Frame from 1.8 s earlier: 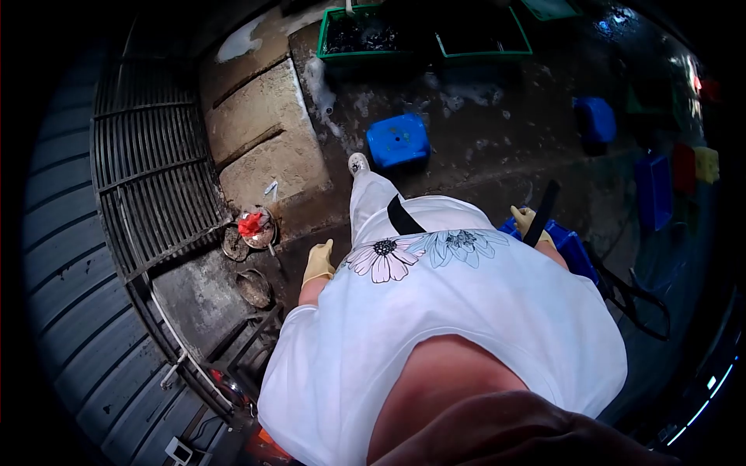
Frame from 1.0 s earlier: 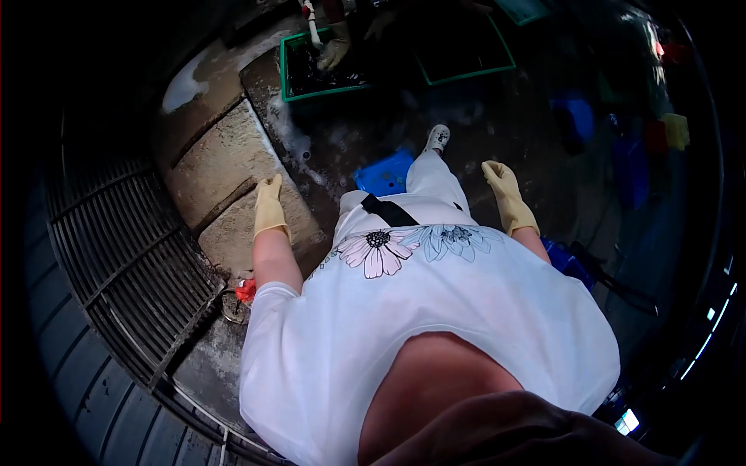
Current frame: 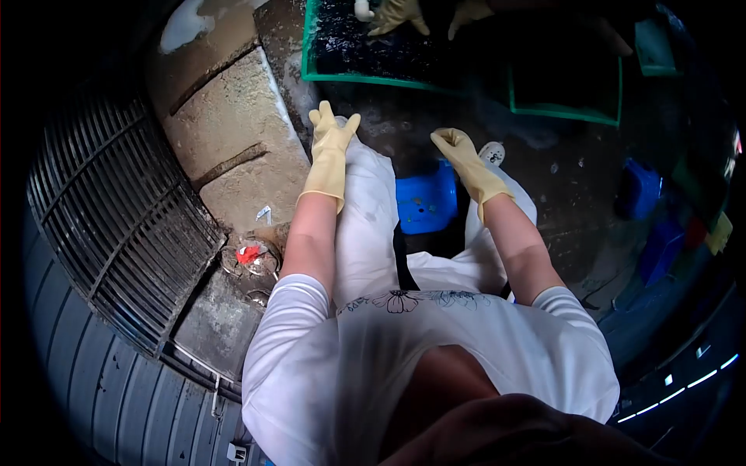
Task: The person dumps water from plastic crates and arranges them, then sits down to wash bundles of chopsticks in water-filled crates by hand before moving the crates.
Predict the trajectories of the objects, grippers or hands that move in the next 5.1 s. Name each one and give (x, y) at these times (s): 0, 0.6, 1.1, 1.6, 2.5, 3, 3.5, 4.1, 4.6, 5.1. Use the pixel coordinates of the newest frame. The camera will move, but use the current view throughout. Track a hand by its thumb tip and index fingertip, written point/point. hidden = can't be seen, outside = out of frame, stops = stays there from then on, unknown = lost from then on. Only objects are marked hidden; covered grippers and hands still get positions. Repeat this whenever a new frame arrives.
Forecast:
bundle of black chopsticks: hidden hidden hidden hidden (392, 58) (382, 64) (380, 55) (412, 94) (507, 125) hidden
left hand: (357, 120)/(325, 102) (352, 49)/(337, 50) (352, 70)/(352, 64) (367, 99)/(368, 96) (393, 59)/(388, 50) (373, 51)/(372, 52) (374, 51)/(381, 50) (437, 127)/(437, 116) (507, 142)/(504, 131) (460, 76)/(433, 53)
right hand: (433, 136)/(436, 135) (386, 87)/(387, 72) (401, 80)/(398, 79) (423, 91)/(420, 85) (387, 50)/(411, 44) (381, 51)/(409, 42) (367, 44)/(377, 40) (418, 125)/(418, 108) (505, 133)/(502, 124) (512, 70)/(518, 58)

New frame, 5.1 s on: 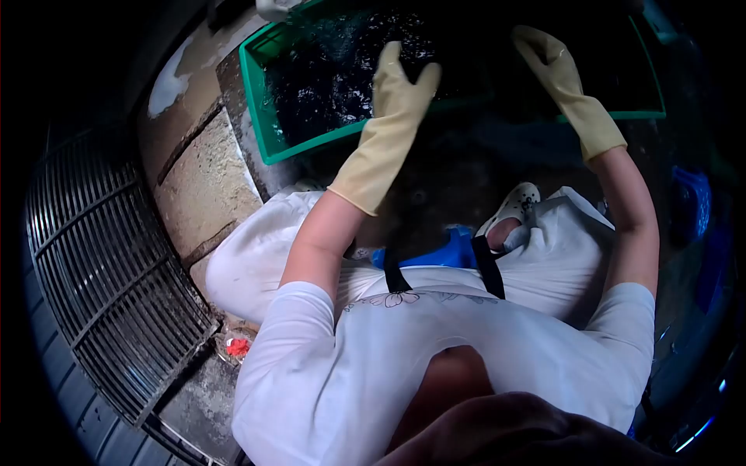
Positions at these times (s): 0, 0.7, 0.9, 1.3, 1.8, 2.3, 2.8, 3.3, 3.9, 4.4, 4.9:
bundle of black chopsticks: hidden (387, 93) (378, 90) (370, 95) (361, 87) (334, 98) (417, 150) (461, 138) (564, 89) hidden hidden
left hand: (438, 71)/(390, 50) (386, 78)/(371, 87) (372, 86)/(371, 90) (364, 79)/(358, 90) (355, 83)/(362, 81) (314, 94)/(324, 93) (426, 179)/(429, 165) (461, 185)/(465, 169) (591, 102)/(579, 94) (380, 202)/(369, 197) (350, 202)/(351, 203)
right hand: (517, 46)/(519, 29) (384, 77)/(404, 62) (388, 82)/(364, 66) (370, 73)/(386, 58) (351, 89)/(343, 88) (358, 123)/(341, 110) (432, 180)/(446, 145) (461, 174)/(463, 150) (574, 90)/(565, 77) (563, 88)/(581, 69) (504, 104)/(530, 76)

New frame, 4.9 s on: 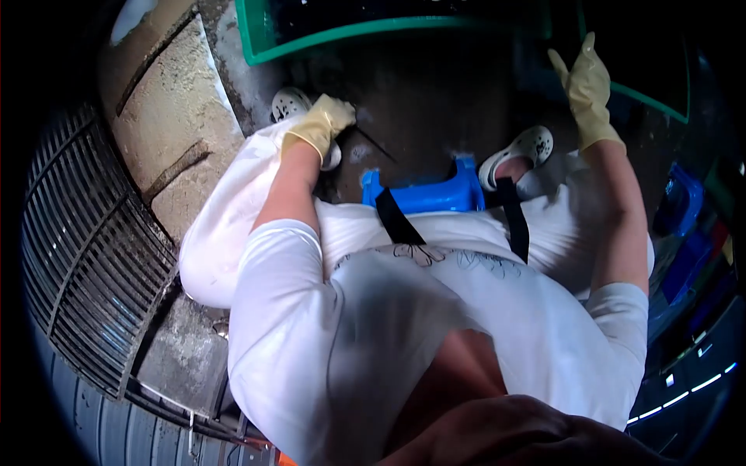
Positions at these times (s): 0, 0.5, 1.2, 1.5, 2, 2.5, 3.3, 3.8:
green plastic crate: (390, 14) (390, 14) (390, 14) (390, 14) (390, 14) outside (403, 5) (404, 107)
blue plastic stool: (424, 196) (424, 196) (424, 196) (424, 196) (423, 188) (418, 231) (429, 244) (429, 244)
single black chopstick: (368, 140) (357, 21) hidden hidden hidden hidden hidden hidden
left hand: (344, 117)/(344, 118) (367, 17)/(375, 6) (331, 2)/(316, 6) (354, 9)/(352, 24) (379, 37)/(345, 35) (357, 32)/(351, 31) (373, 119)/(370, 117) (387, 163)/(388, 159)
right hand: (554, 50)/(591, 36) (562, 51)/(596, 38) (429, 30)/(445, 16) (434, 36)/(443, 11) (413, 197)/(419, 199) (417, 244)/(425, 247) (508, 137)/(519, 128) (461, 183)/(478, 156)

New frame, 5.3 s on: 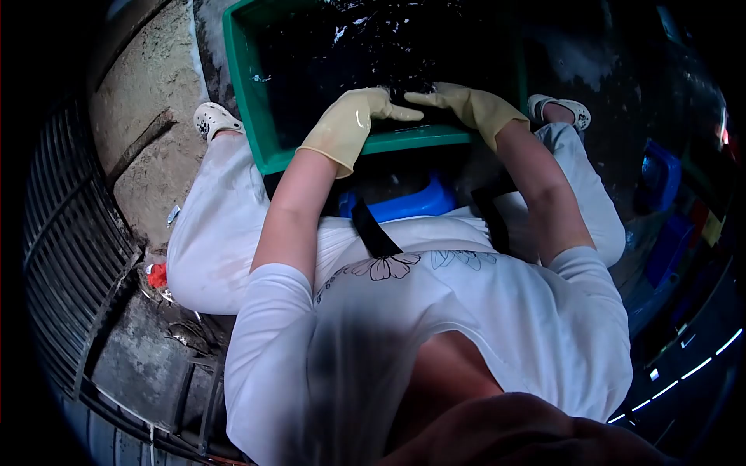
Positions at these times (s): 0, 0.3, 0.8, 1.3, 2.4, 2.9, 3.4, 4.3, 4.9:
bundle of black chopsticks: hidden hidden hidden hidden hidden (399, 88) (404, 87) (430, 83) (453, 95)
left hand: (415, 123)/(385, 105) (389, 127)/(364, 126) (382, 83)/(367, 101) (386, 71)/(360, 68) (386, 68)/(364, 67) (387, 64)/(373, 66) (385, 80)/(390, 79) (428, 84)/(425, 76) (475, 128)/(477, 129)
right hand: (427, 105)/(422, 93) (441, 105)/(448, 93) (460, 52)/(456, 60) (421, 77)/(458, 61) (430, 64)/(426, 50) (414, 85)/(438, 57) (423, 92)/(417, 80) (448, 64)/(425, 60) (461, 119)/(457, 117)

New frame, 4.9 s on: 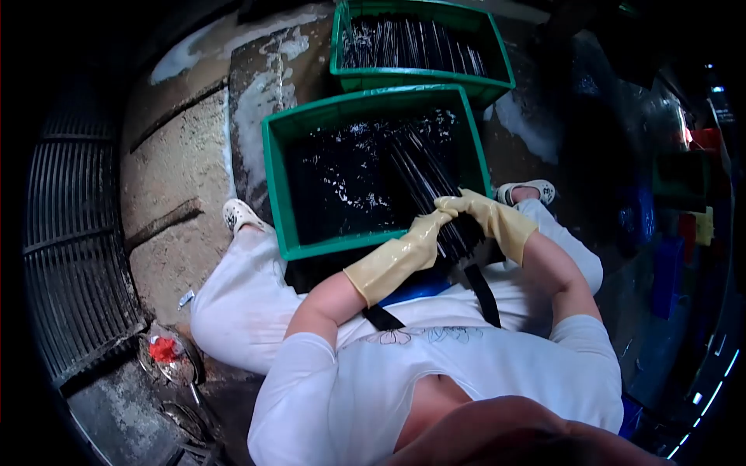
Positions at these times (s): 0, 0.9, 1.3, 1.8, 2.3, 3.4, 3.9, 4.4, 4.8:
bundle of black chopsticks: (431, 189) (449, 60) hidden hidden hidden hidden hidden hidden hidden
bundle of black chopsticks: hidden hidden hidden hidden (396, 201) (391, 189) (444, 187) (396, 181) (403, 188)
left hand: (451, 212)/(454, 212) (437, 32)/(429, 36) (374, 167)/(354, 163) (379, 193)/(348, 194) (390, 179)/(387, 183) (387, 169)/(390, 174) (440, 185)/(449, 195) (392, 168)/(402, 172) (399, 172)/(408, 173)
right hand: (439, 204)/(437, 205) (477, 60)/(481, 61) (446, 97)/(447, 69) (414, 157)/(419, 151) (396, 175)/(394, 181) (395, 173)/(381, 170) (439, 181)/(430, 184) (412, 170)/(399, 172) (407, 165)/(399, 165)

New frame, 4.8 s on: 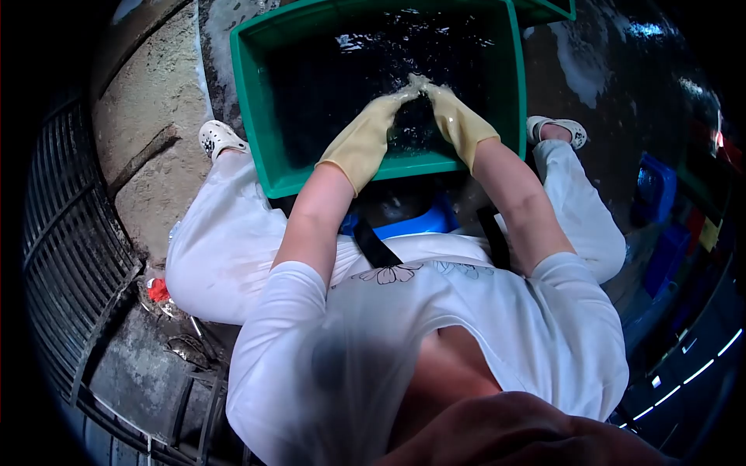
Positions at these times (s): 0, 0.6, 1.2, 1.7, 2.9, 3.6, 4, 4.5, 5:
bundle of black chopsticks: (415, 105) (486, 165) (507, 2) outside hidden hidden hidden hidden hidden
bundle of black chopsticks: hidden hidden hidden hidden (374, 116) (390, 112) (469, 138) (463, 37) outside
left hand: (413, 87)/(423, 88) (493, 168)/(501, 172) (516, 35)/(500, 44) (468, 18)/(453, 4) (357, 92)/(368, 98) (383, 100)/(391, 97) (478, 139)/(474, 153) (480, 87)/(481, 88) outside
right hand: (424, 79)/(413, 76) (493, 170)/(480, 152) (537, 25)/(514, 18) (558, 14)/(558, 7) (386, 89)/(381, 96) (389, 91)/(380, 94) (485, 143)/(466, 129) (490, 89)/(470, 73) outside

